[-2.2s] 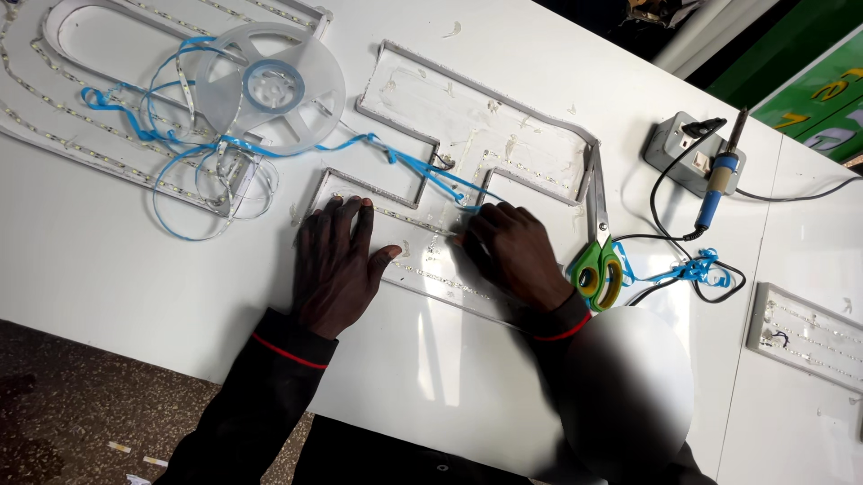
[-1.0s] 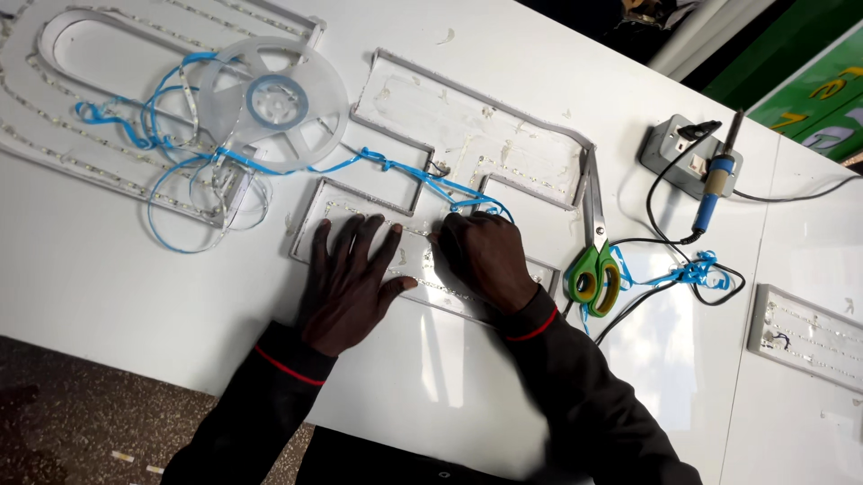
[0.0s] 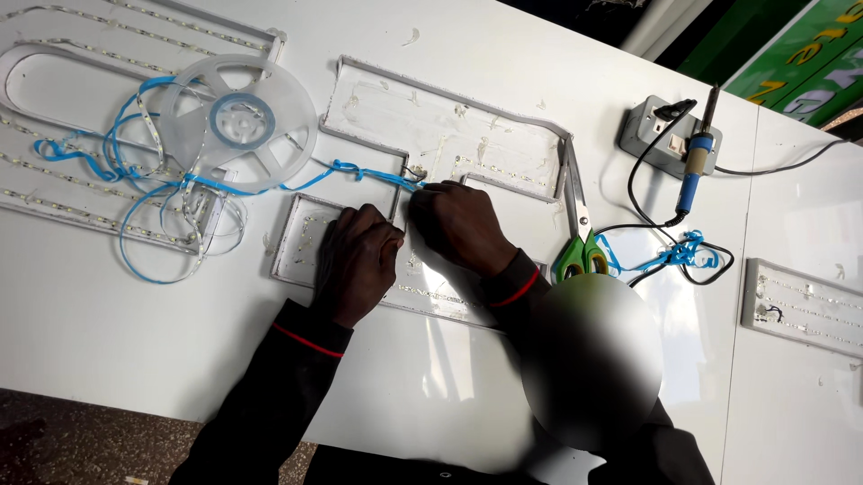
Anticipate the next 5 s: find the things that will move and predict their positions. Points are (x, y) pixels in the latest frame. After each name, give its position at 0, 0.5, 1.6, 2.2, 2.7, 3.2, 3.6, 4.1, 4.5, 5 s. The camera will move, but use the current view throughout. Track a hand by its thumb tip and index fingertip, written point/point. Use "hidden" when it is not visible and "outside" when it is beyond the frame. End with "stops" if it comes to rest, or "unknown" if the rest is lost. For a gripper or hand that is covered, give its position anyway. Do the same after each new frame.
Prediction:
LED strip with blue backing: (405, 189) (395, 187) (409, 176) (435, 169) (452, 119) (422, 46) (422, 156) (410, 141) (414, 136) (410, 142)
left hand: (396, 239)/(397, 243) (400, 229)/(383, 212) (417, 214)/(406, 194) (410, 175)/(407, 164) (422, 124)/(421, 88) (396, 80)/(409, 84) (401, 152)/(393, 150) (411, 197)/(412, 178) (414, 191)/(407, 176) (410, 182)/(406, 179)
right hand: (421, 224)/(424, 221) (418, 214)/(422, 213) (435, 190)/(430, 185) (476, 155)/(472, 150) (507, 56)/(484, 58) unknown

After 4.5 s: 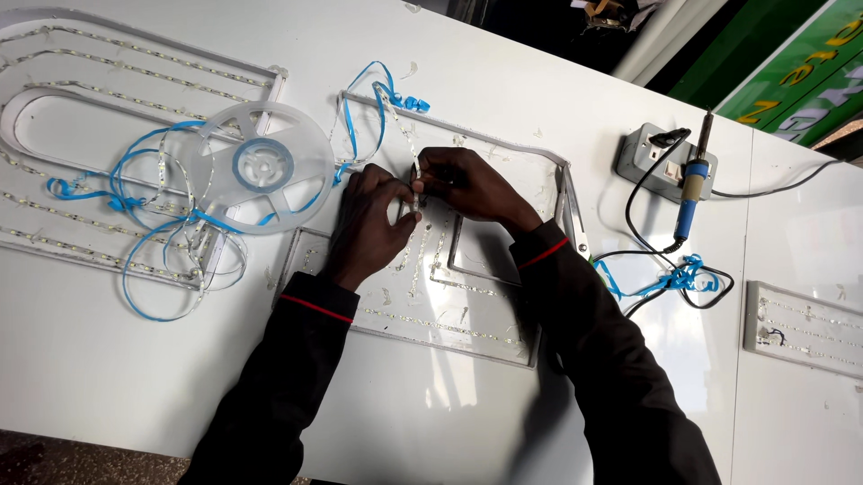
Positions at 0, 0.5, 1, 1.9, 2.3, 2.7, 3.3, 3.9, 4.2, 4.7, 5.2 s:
LED strip with blue backing: (414, 167) (410, 173) (430, 169) (427, 153) (428, 155) (435, 156) (429, 152) (436, 146) (430, 149) (418, 158) (404, 168)
left hand: (415, 221)/(408, 206) (410, 211)/(407, 208) (421, 204)/(413, 202) (410, 218)/(415, 212) (408, 196)/(413, 190) (407, 209)/(408, 208) (412, 196)/(414, 192) (417, 184)/(414, 171) (415, 159)/(436, 150) (413, 149)/(409, 153) (387, 155)/(386, 159)
right hand: (416, 186)/(418, 187) (414, 205)/(414, 175) (422, 189)/(433, 189) (423, 169)/(433, 170) (423, 152)/(433, 158) (435, 144)/(439, 155) (423, 149)/(434, 157) (445, 139)/(454, 111) (423, 172)/(431, 172) (428, 181)/(432, 176) (428, 184)/(425, 178)

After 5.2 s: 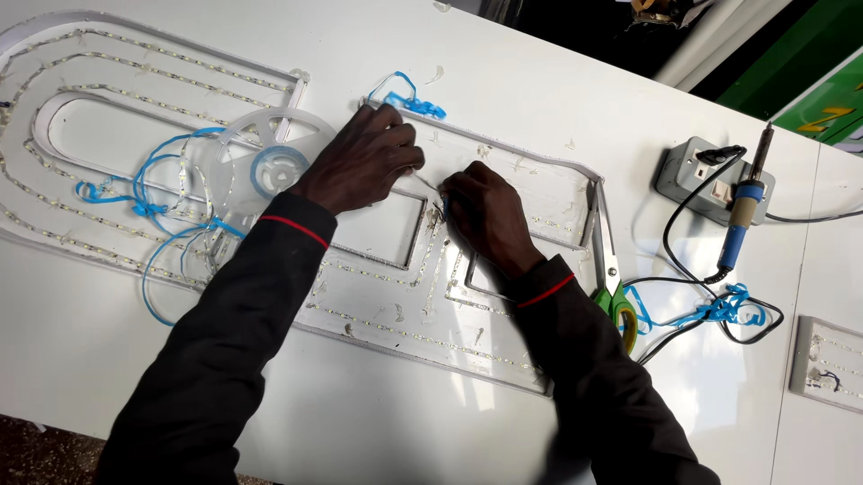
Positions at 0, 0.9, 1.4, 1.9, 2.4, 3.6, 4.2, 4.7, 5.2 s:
LED strip with blue backing: (423, 181) (414, 179) (416, 182) (416, 182) (410, 180) (357, 157) (379, 175) (343, 158) (349, 154)
left hand: (406, 167)/(405, 170) (399, 166)/(387, 167) (393, 170)/(382, 176) (391, 175)/(380, 177) (394, 176)/(395, 171) (322, 138)/(315, 122) (363, 166)/(352, 172) (317, 142)/(308, 148) (337, 146)/(339, 139)
right hand: (448, 198)/(445, 192) (447, 206)/(440, 198) (448, 204)/(443, 199) (450, 203)/(441, 193) (448, 210)/(432, 192) (439, 200)/(407, 180) (447, 201)/(406, 186) (407, 181)/(377, 176) (376, 174)/(372, 169)

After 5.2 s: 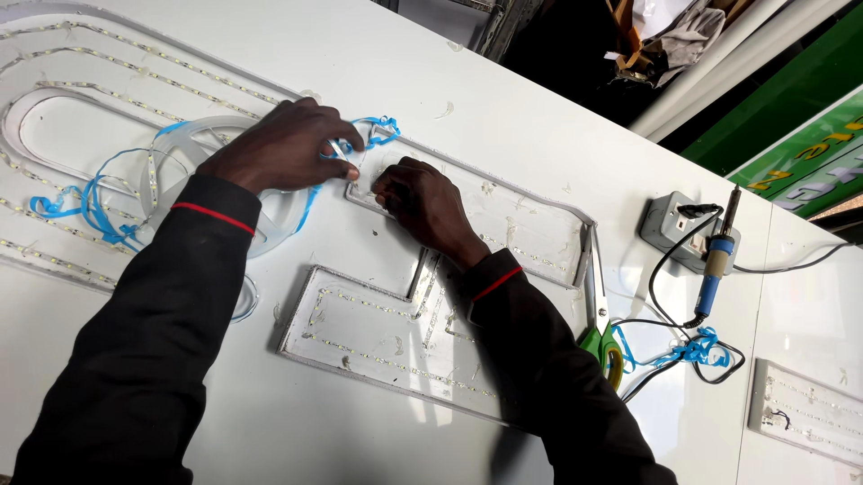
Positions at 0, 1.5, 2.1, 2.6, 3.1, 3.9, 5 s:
LED strip with blue backing: (359, 178) (371, 186) (364, 184) (377, 180) (376, 160) (358, 135) (361, 134)
left hand: (349, 170)/(350, 163) (361, 178)/(361, 182) (355, 172)/(349, 184) (364, 171)/(374, 166) (359, 179)/(372, 163) (362, 217)/(373, 199) (361, 219)/(372, 181)
right hand: (382, 200)/(378, 194) (387, 197)/(376, 196) (382, 198)/(373, 194) (387, 197)/(376, 199) (376, 170)/(380, 168) (440, 65)/(445, 56) (391, 139)/(390, 144)

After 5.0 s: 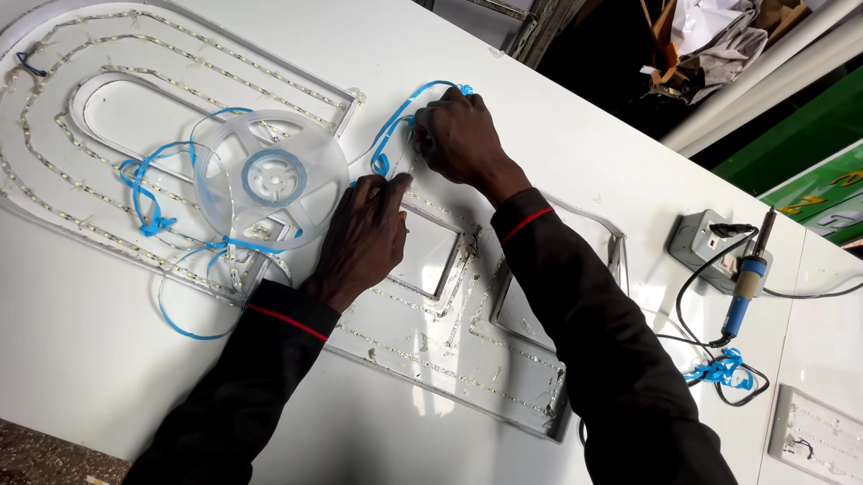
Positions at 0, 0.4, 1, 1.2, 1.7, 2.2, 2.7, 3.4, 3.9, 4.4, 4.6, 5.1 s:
LED strip with blue backing: (402, 135) (421, 132) (438, 133) (442, 136) (449, 143) (469, 157) (515, 172) (503, 197) (491, 180) (492, 175) (497, 187) (497, 188)
left hand: (397, 217)/(411, 181) (409, 170)/(417, 127) (419, 148)/(425, 123) (420, 145)/(436, 124) (413, 166)/(433, 148) (419, 182)/(434, 154) (422, 186)/(435, 153) (435, 188)/(436, 186) (460, 198)/(480, 187) (435, 181)/(451, 154) (430, 176)/(451, 151) (426, 196)/(446, 176)
right hand: (428, 141)/(427, 146) (448, 126)/(429, 113) (463, 148)/(454, 148) (459, 160)/(454, 158) (462, 166)/(457, 166) (505, 170)/(508, 164) (620, 205)/(630, 203) (567, 234)/(573, 233) (510, 189)/(508, 187) (549, 196)/(550, 194) (557, 210)/(555, 209) (556, 216)/(551, 208)

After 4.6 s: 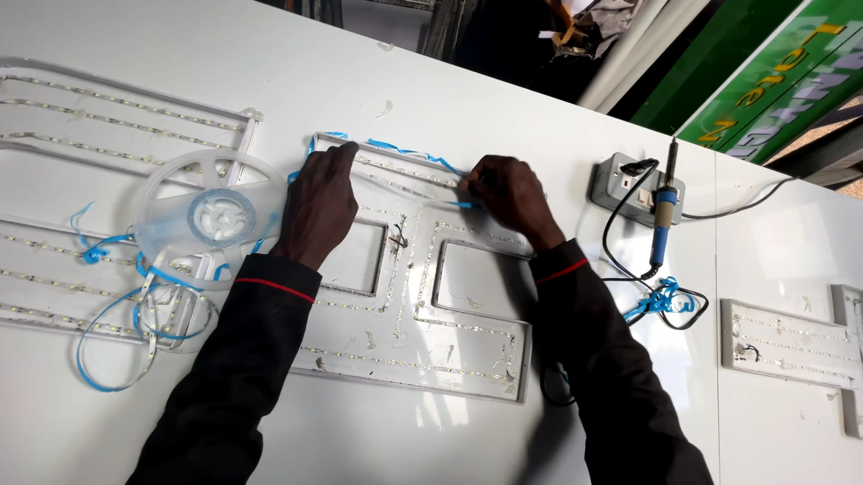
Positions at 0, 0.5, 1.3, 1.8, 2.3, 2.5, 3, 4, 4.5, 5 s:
LED strip with blue backing: (410, 175) (410, 176) (451, 178) (452, 179) (431, 177) (428, 176) (439, 180) (497, 203) (461, 211) (483, 199)
left hand: (343, 178)/(356, 149) (346, 199)/(360, 175) (434, 189)/(438, 175) (435, 180)/(436, 180) (393, 125)/(420, 96) (379, 182)/(398, 167) (400, 201)/(429, 179) (450, 203)/(468, 170) (466, 252)/(484, 239) (450, 222)/(471, 172)
right hand: (471, 184)/(470, 183) (471, 190)/(465, 184) (469, 193)/(468, 182) (471, 193)/(467, 180) (468, 194)/(463, 184) (466, 196)/(456, 184) (461, 197)/(455, 191) (599, 236)/(604, 243) (521, 203)/(517, 189) (510, 193)/(509, 196)

